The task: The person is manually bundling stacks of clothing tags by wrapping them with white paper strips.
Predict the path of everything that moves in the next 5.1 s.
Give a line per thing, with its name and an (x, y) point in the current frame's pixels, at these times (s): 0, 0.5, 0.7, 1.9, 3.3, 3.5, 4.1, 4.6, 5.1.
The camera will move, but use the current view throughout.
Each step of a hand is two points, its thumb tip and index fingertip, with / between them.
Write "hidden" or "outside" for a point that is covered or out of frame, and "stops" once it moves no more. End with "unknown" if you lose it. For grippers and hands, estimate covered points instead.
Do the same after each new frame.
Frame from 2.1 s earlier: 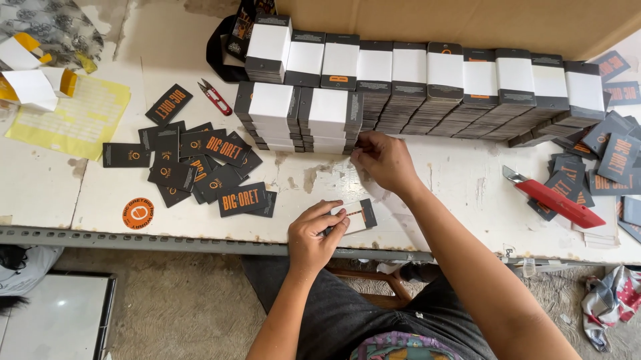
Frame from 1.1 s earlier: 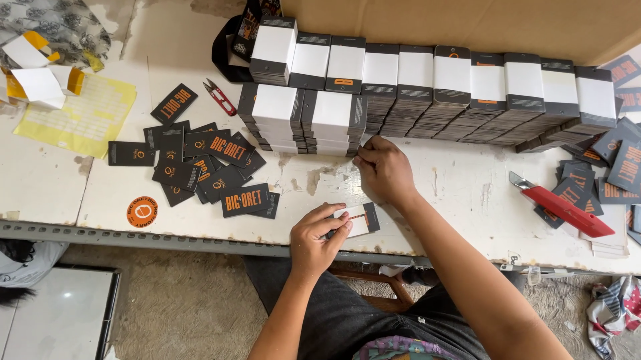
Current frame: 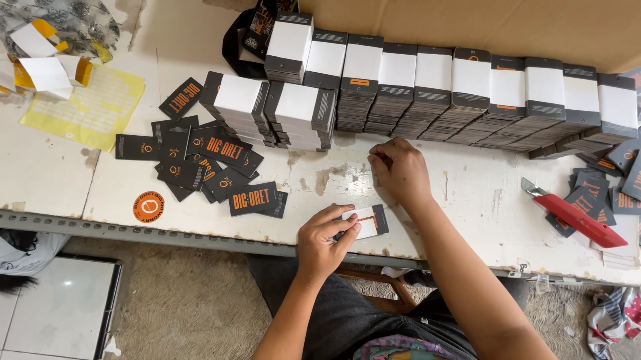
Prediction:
small bundle of black tags with white paper band: (363, 223) (363, 224) (363, 224) (363, 223) (376, 223) (417, 233) (432, 232) (432, 230) (433, 225)
piece of clear tape: hidden hidden hidden (368, 159) (430, 192) (452, 205) (460, 212) (437, 201) (435, 198)
left hand: (359, 224)/(359, 219) (359, 224)/(359, 219) (359, 224)/(359, 219) (359, 224)/(359, 220) (372, 224)/(372, 220) (415, 232)/(415, 229) (431, 231)/(430, 226) (439, 242)/(430, 227) (443, 241)/(427, 226)
right hand: (374, 158)/(374, 155) (361, 163)/(365, 158) (362, 158)/(364, 156) (371, 155)/(372, 155) (440, 194)/(435, 193) (466, 212)/(458, 204) (454, 242)/(466, 202) (432, 223)/(440, 192) (434, 216)/(441, 190)

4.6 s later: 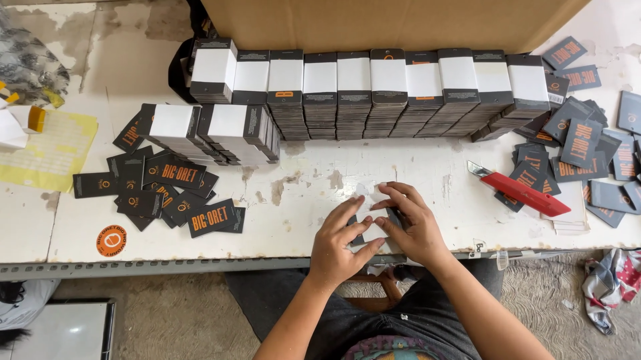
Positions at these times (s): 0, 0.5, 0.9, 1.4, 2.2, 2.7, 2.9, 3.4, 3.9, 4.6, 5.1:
piece of clear tape: (377, 198) (375, 195) (377, 194) (384, 213) (375, 211) (375, 212) hidden hidden hidden hidden hidden
left hand: (382, 237)/(372, 223) (387, 235)/(371, 223) (387, 233)/(374, 210) stops
right hand: (375, 219)/(378, 189) (377, 212)/(380, 187) (378, 210)/(382, 186) (391, 218)/(398, 211) (383, 217)/(382, 214) (378, 216)/(382, 214) (379, 213)/(382, 210) (386, 207)/(382, 203) (380, 216)/(384, 202) (381, 214)/(384, 205) (386, 220)/(386, 203)

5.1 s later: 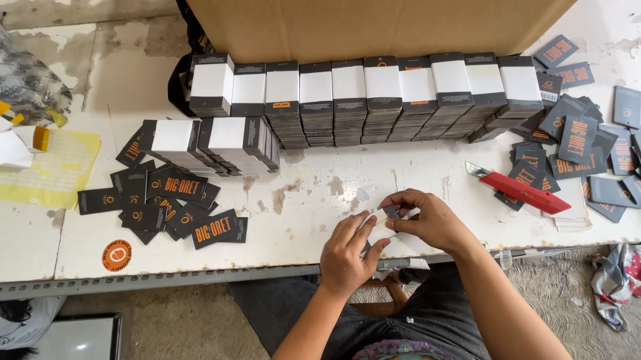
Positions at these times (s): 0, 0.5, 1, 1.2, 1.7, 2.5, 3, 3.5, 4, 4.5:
left hand: (389, 239)/(374, 220) (390, 240)/(380, 223) (389, 241)/(378, 227) (390, 240)/(378, 222) (389, 240)/(378, 220) (394, 250)/(375, 220) (380, 242)/(372, 216) (380, 247)/(375, 225) (384, 250)/(370, 214) (363, 226)/(365, 218)
right hand: (387, 224)/(386, 207) (387, 228)/(385, 206) (391, 223)/(384, 206) (390, 223)/(385, 207) (385, 215)/(383, 206) (395, 215)/(388, 204) (391, 233)/(389, 200) (392, 242)/(394, 217) (396, 244)/(392, 206) (409, 219)/(392, 209)

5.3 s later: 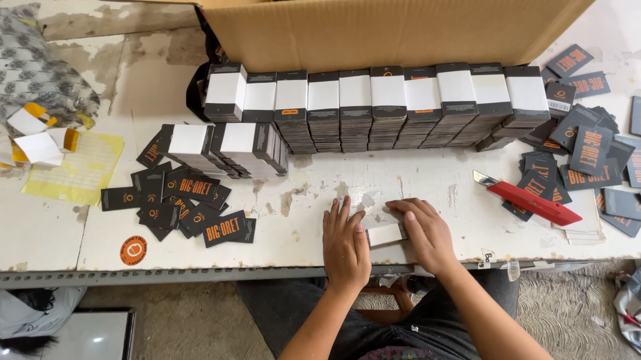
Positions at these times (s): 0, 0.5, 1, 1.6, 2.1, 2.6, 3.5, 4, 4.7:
small bundle of black tags with white paper band: (385, 233) (383, 230) (372, 230) (372, 230) (372, 230) (372, 230) (380, 229) stops
piece of clear tape: hidden hidden hidden (316, 173) (312, 172) (331, 186) (378, 216) stops
left hand: (359, 225)/(365, 216) (331, 204)/(317, 193) (313, 209)/(286, 184) (309, 211)/(281, 186) (308, 211)/(281, 187) (308, 211)/(281, 187) (374, 252)/(368, 216) (374, 250)/(369, 216) (374, 248)/(379, 222)
right hand: (410, 211)/(387, 205) (407, 217)/(404, 209) (341, 189)/(337, 183) (320, 175)/(317, 173) (316, 173)/(318, 173) (338, 182)/(338, 181) (387, 223)/(388, 219) stops

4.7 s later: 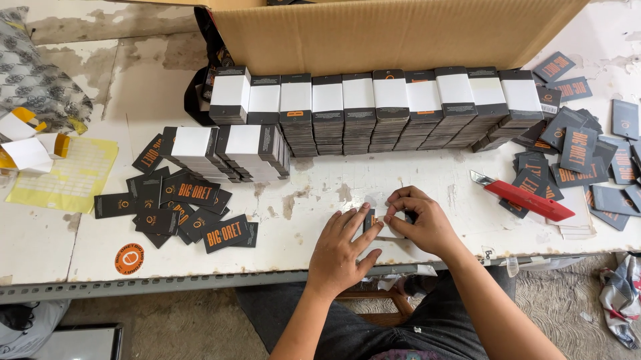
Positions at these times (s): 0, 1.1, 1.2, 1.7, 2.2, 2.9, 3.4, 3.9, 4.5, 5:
small bundle of black tags with white paper band: (389, 224) (390, 223) (391, 223) (390, 223) (390, 223) (394, 223) (395, 222) (392, 215) (396, 247) (401, 239)
left hand: (380, 249)/(385, 222) (382, 248)/(386, 218) (382, 248)/(388, 220) (381, 247)/(386, 221) (383, 248)/(384, 223) (382, 247)/(392, 216) (383, 247)/(376, 206) (366, 234)/(334, 197) (396, 267)/(371, 210) (373, 229)/(366, 202)
right hand: (389, 222)/(390, 219) (391, 221)/(392, 220) (390, 221)/(391, 219) (390, 218)/(394, 209) (385, 207)/(384, 209) (433, 197)/(400, 200) (396, 212)/(384, 204) (402, 210)/(399, 193) (398, 272)/(401, 223) (421, 238)/(399, 215)

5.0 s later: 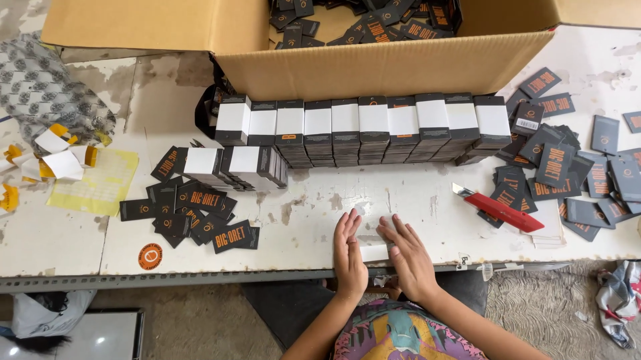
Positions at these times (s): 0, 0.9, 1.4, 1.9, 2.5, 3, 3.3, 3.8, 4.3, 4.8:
small bundle of black tags with white paper band: (374, 250) (370, 276) (356, 262) (362, 226) (303, 185) (302, 183) stops
left hand: (352, 239)/(349, 215) (368, 285)/(366, 249) (355, 276)/(349, 245) (303, 214)/(282, 193) (303, 214)/(284, 199) (303, 217)/(291, 200) (305, 216)/(284, 195) (310, 212)/(285, 186) (311, 212)/(283, 186) (307, 211)/(280, 187)
right hand: (392, 249)/(378, 226) (372, 293)/(368, 264) (358, 276)/(354, 243) (369, 241)/(365, 211) (314, 198)/(311, 171) (311, 191)/(316, 179) (309, 189)/(313, 176) (312, 195)/(314, 175) (316, 191)/(314, 175) (316, 191)/(314, 176)

